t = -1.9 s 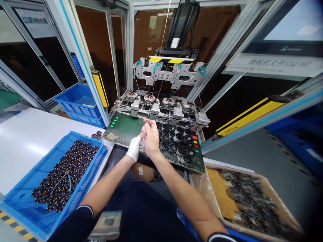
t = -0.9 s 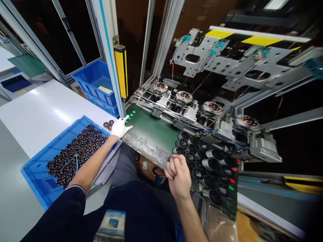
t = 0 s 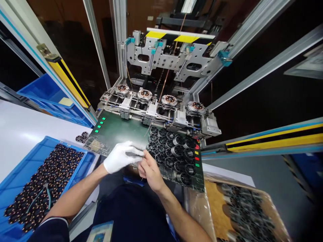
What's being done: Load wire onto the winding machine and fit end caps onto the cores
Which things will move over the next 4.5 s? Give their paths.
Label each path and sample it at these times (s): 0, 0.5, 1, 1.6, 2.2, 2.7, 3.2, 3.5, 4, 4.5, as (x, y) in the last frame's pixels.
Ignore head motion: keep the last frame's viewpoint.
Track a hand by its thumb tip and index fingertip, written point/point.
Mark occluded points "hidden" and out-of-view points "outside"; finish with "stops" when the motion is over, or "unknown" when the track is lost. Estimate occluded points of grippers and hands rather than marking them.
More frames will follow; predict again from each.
thin copper wire: (165, 84) (155, 83) (136, 76) (151, 73) (153, 71) (155, 69) (155, 71) (156, 72) (168, 78) (150, 89)
left hand: (140, 159)/(143, 153) (149, 145)/(149, 141) (147, 105)/(148, 103) (143, 69)/(144, 68) (145, 69)/(147, 69) (148, 69)/(150, 69) (149, 68)/(152, 68) (147, 64)/(149, 64) (149, 60)/(150, 59) (146, 75)/(149, 85)
right hand: (140, 157)/(138, 159) (151, 144)/(152, 149) (148, 105)/(152, 110) (156, 68)/(159, 74) (157, 68)/(157, 74) (159, 70)/(158, 70) (157, 70)/(156, 72) (166, 66)/(165, 73) (193, 89)/(193, 92) (159, 95)/(156, 96)

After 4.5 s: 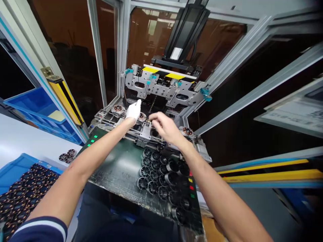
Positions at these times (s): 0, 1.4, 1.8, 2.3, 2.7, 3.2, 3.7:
thin copper wire: (145, 113) (148, 102) (148, 102) (149, 103) (149, 102) (149, 101) (148, 100)
left hand: (141, 99)/(144, 108) (148, 116)/(145, 113) (150, 113)/(148, 114) (119, 121)/(120, 121) (95, 149)/(92, 140) (133, 118)/(130, 111) (145, 110)/(143, 110)
right hand: (153, 120)/(150, 121) (147, 119)/(150, 117) (146, 118)/(148, 118) (146, 116)/(149, 118) unknown

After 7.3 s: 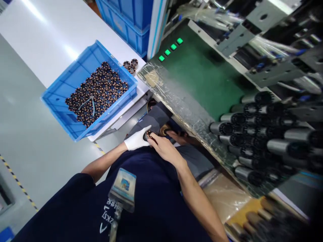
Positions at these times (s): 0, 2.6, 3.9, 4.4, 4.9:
copper-wound stator core: (148, 136) (115, 47) stops
teal-handled wire cutters: (90, 104) (90, 104) hidden (248, 146) outside
left hand: (153, 144)/(153, 128) (116, 35)/(107, 25) unknown
right hand: (149, 139)/(148, 142) (171, 141)/(170, 140) (169, 145)/(166, 137) (248, 160)/(277, 136) unknown

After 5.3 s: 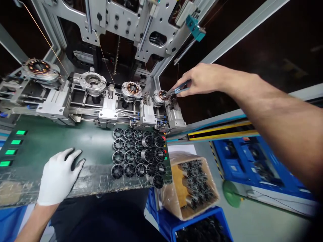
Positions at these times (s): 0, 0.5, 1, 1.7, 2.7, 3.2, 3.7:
teal-handled wire cutters: (178, 89) (177, 90) (149, 79) (144, 79) (79, 67) (25, 56) (88, 156)
left hand: (82, 158)/(79, 152) (80, 161)/(78, 154) (64, 166)/(63, 163) (60, 167)/(62, 164) (63, 166)/(65, 164) (57, 166)/(58, 166) (43, 162)/(41, 150)
right hand: (176, 96)/(177, 85) (173, 96)/(180, 86) (145, 87)/(145, 74) (137, 86)/(138, 77) unknown

